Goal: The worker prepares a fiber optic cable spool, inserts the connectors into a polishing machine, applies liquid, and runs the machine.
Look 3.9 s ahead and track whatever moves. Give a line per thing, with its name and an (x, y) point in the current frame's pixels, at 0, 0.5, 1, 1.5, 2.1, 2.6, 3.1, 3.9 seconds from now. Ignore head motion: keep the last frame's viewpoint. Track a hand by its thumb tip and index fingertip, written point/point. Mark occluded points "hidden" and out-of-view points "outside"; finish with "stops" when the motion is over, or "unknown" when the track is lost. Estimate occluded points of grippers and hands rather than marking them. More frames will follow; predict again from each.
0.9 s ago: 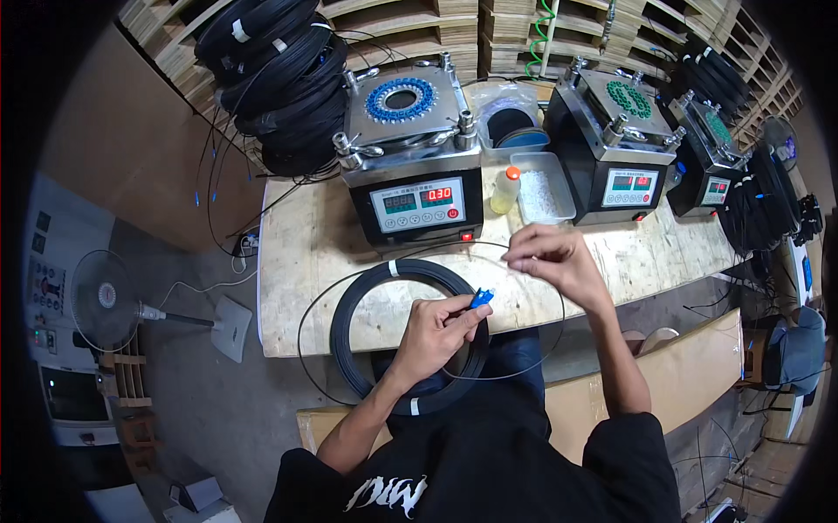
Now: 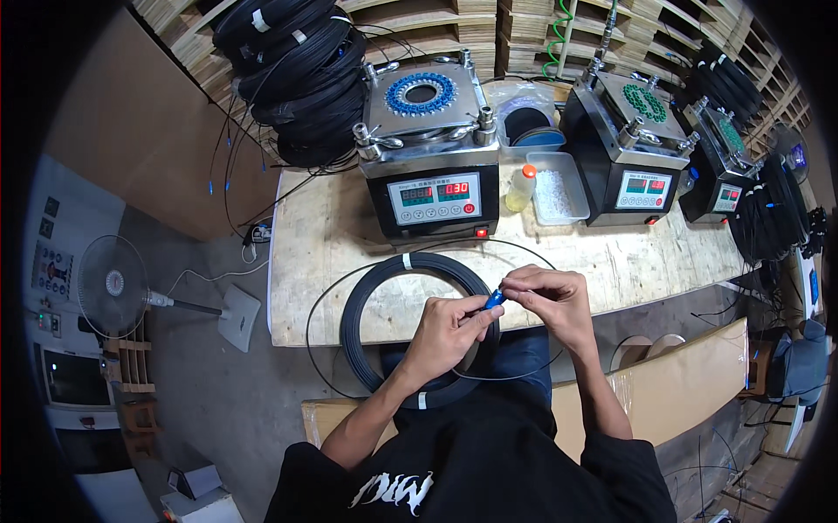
coil of black fiber optic cable: (419, 329) (419, 329) (419, 329) (419, 329) (419, 329) (418, 330) (398, 344) (298, 273)
blue fiber connector: (492, 298) (488, 303) (436, 284) (430, 304) (323, 282) (376, 266) (363, 301) hidden
blue fiber connector: (498, 299) (493, 303) (446, 283) (440, 303) (495, 244) (450, 264) (404, 284) (315, 226)
left hand: (499, 309)/(489, 325) (494, 313)/(488, 328) (452, 294)/(461, 304) (433, 312)/(452, 312) (321, 292)/(322, 287) (382, 293)/(368, 272) (364, 313)/(360, 309) (270, 244)/(272, 235)
right hand: (513, 297)/(507, 284) (508, 306)/(497, 289) (475, 377)/(472, 342) (447, 381)/(449, 368) (526, 279)/(516, 257) (461, 280)/(471, 266) (438, 287)/(438, 281) (327, 219)/(337, 213)

